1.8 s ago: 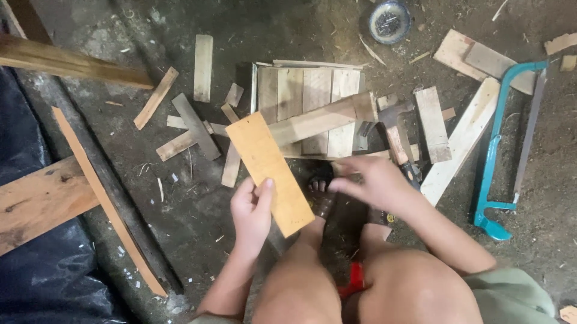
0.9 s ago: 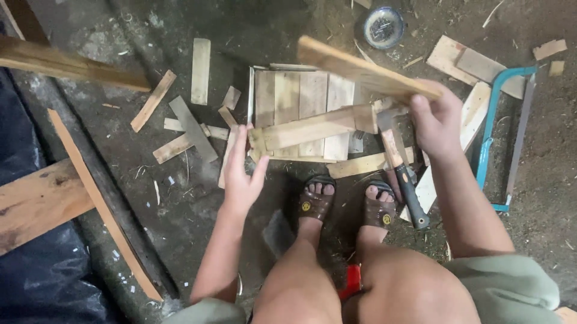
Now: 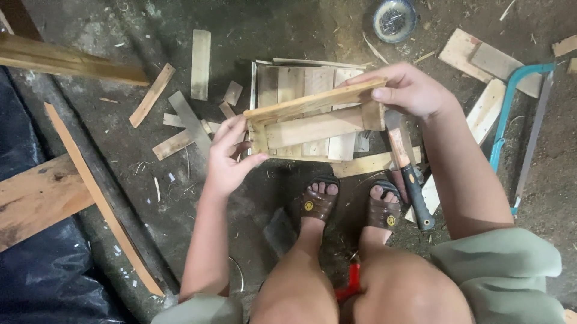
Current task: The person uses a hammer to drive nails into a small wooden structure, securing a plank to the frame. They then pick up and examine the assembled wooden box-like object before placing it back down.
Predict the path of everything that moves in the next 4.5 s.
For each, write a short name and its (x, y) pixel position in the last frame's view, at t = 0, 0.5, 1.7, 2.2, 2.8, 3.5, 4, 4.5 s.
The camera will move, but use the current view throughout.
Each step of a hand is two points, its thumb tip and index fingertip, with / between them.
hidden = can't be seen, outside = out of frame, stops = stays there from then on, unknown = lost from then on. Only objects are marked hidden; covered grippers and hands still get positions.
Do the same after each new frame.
left hand: (267, 158)/(249, 118) (266, 150)/(239, 110) (267, 148)/(246, 111) (264, 147)/(242, 109) (267, 152)/(244, 113) stops
right hand: (372, 97)/(350, 84) (407, 64)/(332, 80) (408, 86)/(349, 59) (404, 82)/(357, 55) (408, 87)/(358, 61) (410, 85)/(359, 60) (410, 91)/(363, 56) (405, 90)/(363, 56)

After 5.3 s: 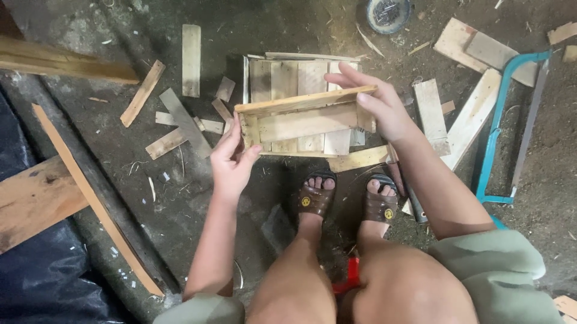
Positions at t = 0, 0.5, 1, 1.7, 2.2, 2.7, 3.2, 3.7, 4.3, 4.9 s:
orange-brown wooden plank: (306, 100) (305, 98) (494, 31) (519, 152) (485, 146) (470, 143) (430, 139) (451, 150) (459, 148) (457, 137)
U-shaped wooden frame: (307, 121) (309, 122) (315, 134) (453, 44) (463, 31) (451, 17) stops
left hand: (261, 145)/(237, 113) (255, 139)/(237, 115) (241, 121)/(234, 102) (394, 46)/(370, 9) (426, 71)/(418, 30) (361, 145)/(361, 133) (214, 168)/(212, 167) (269, 171)/(255, 173) (301, 200)/(297, 196) (230, 171)/(215, 168)
right hand: (359, 98)/(342, 64) (374, 77)/(341, 79) (558, 81)/(516, 54) (554, 194)/(524, 178) (534, 183)/(501, 166) (505, 177)/(481, 162) (464, 160)/(444, 146) (493, 176)/(471, 169) (495, 172)/(475, 168) (465, 174)/(464, 169)

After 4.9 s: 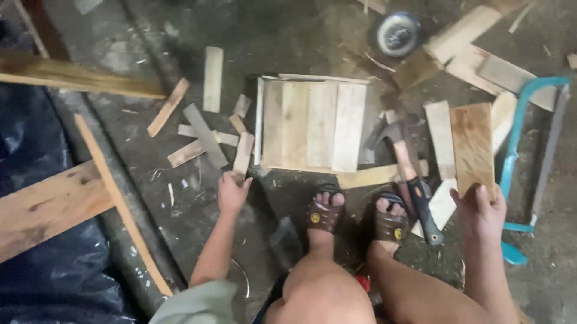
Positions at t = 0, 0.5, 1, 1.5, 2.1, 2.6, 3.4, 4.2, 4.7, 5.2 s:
orange-brown wooden plank: (473, 152) (469, 150) (465, 147) (447, 152) (436, 154) (430, 155) (367, 154) (355, 150) stops
short pale wooden slat: (242, 161) (243, 161) (236, 164) (285, 170) (300, 174) (311, 219) (299, 165) (302, 162) stops
left hand: (249, 181)/(235, 178) (247, 181)/(236, 180) (240, 183)/(244, 180) (274, 191)/(274, 178) (283, 193)/(285, 181) (290, 203)/(295, 191) (293, 189)/(289, 188) (294, 186)/(290, 184) stops
right hand: (482, 189)/(482, 184) (478, 188)/(481, 181) (479, 184)/(478, 178) (469, 183)/(467, 175) (458, 184)/(454, 171) (456, 185)/(451, 172) (393, 177)/(394, 163) (380, 166)/(375, 154) stops

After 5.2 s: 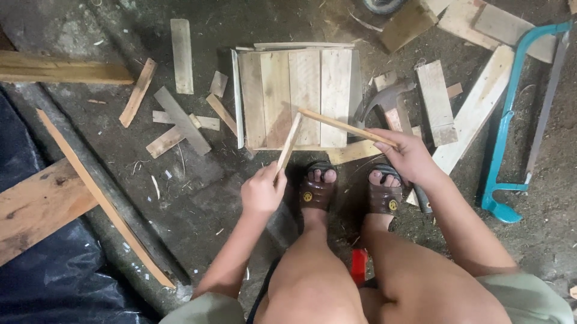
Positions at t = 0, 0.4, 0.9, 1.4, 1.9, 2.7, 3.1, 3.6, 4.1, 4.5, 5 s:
orange-brown wooden plank: (347, 128) (345, 128) (346, 130) (346, 131) (344, 130) (342, 131) (336, 124) (320, 97) (320, 96) (321, 98) (349, 98)
short pale wooden slat: (288, 144) (289, 145) (288, 145) (287, 145) (288, 145) (287, 147) (278, 139) (266, 121) stops
left hand: (282, 172)/(275, 164) (281, 172)/(276, 164) (278, 172)/(272, 164) (278, 170)/(272, 164) (279, 172)/(273, 164) (279, 173)/(273, 165) (272, 170)/(267, 161) (266, 150)/(261, 152) (268, 150)/(262, 153) (266, 148)/(262, 149) (275, 148)/(275, 151)
right hand: (377, 144)/(369, 131) (375, 146)/(368, 133) (376, 148)/(368, 133) (375, 150)/(366, 135) (376, 149)/(369, 134) (373, 151)/(364, 136) (369, 141)/(359, 128) (355, 113)/(347, 101) (355, 111)/(347, 98) (355, 113)/(344, 100) (375, 124)/(371, 107)

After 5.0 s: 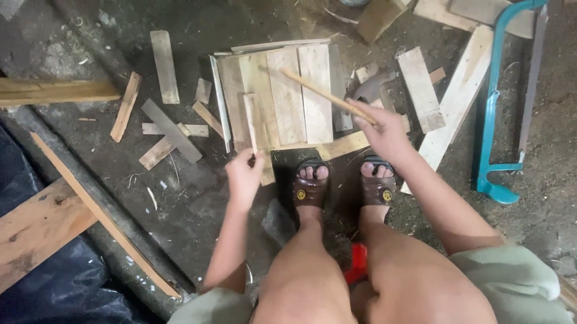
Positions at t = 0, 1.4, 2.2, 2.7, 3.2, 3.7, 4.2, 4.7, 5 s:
orange-brown wooden plank: (328, 96) (290, 144) (286, 173) (288, 179) (293, 169) (294, 158) (260, 153) (184, 155) (192, 156)
short pale wooden slat: (253, 126) hidden (287, 160) (285, 165) (293, 155) (291, 144) (303, 127) stops
left hand: (261, 153)/(261, 155) (297, 159)/(299, 158) (213, 172)/(232, 131) (219, 152)/(247, 157) (233, 141)/(246, 144) (233, 132)/(238, 121) (207, 138)/(205, 130) (149, 182)/(153, 178) (169, 182)/(176, 179)
right hand: (356, 120)/(350, 103) (312, 185)/(308, 149) (336, 170)/(324, 158) (325, 194)/(319, 158) (329, 172)/(332, 145) (332, 159)/(333, 133) (339, 143)/(343, 117) (371, 135)/(383, 109) (390, 151)/(400, 144)

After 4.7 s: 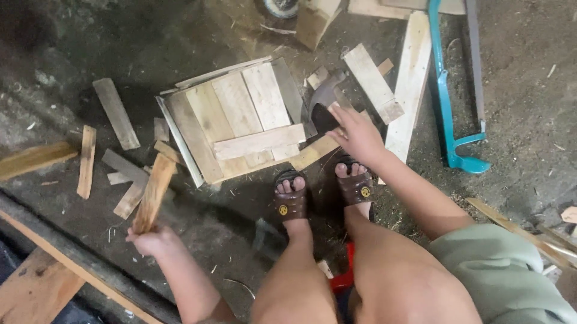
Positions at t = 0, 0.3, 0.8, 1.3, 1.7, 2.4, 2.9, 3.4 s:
orange-brown wooden plank: (154, 193) (165, 192) (170, 181) (164, 191) stops
short pale wooden slat: (260, 142) (260, 142) (260, 142) (252, 132) (267, 133) (281, 125) (283, 126) (286, 123)
teal hacksaw: (459, 76) (459, 76) (459, 76) (444, 69) (438, 75) (493, 68) (288, 76) (288, 83)
left hand: (124, 230)/(128, 223) (147, 223)/(155, 218) (169, 184)/(143, 187) (254, 146)/(240, 128) (268, 145)/(250, 128) (284, 132)/(268, 115) (295, 135)/(272, 103) (294, 131)/(275, 103)
right hand: (329, 134)/(334, 107) (353, 144)/(361, 135) (398, 123)/(405, 130) (430, 154)/(445, 154) (426, 152)/(441, 149) (452, 185)/(461, 178) (344, 182)/(351, 179) (329, 171)/(336, 167)

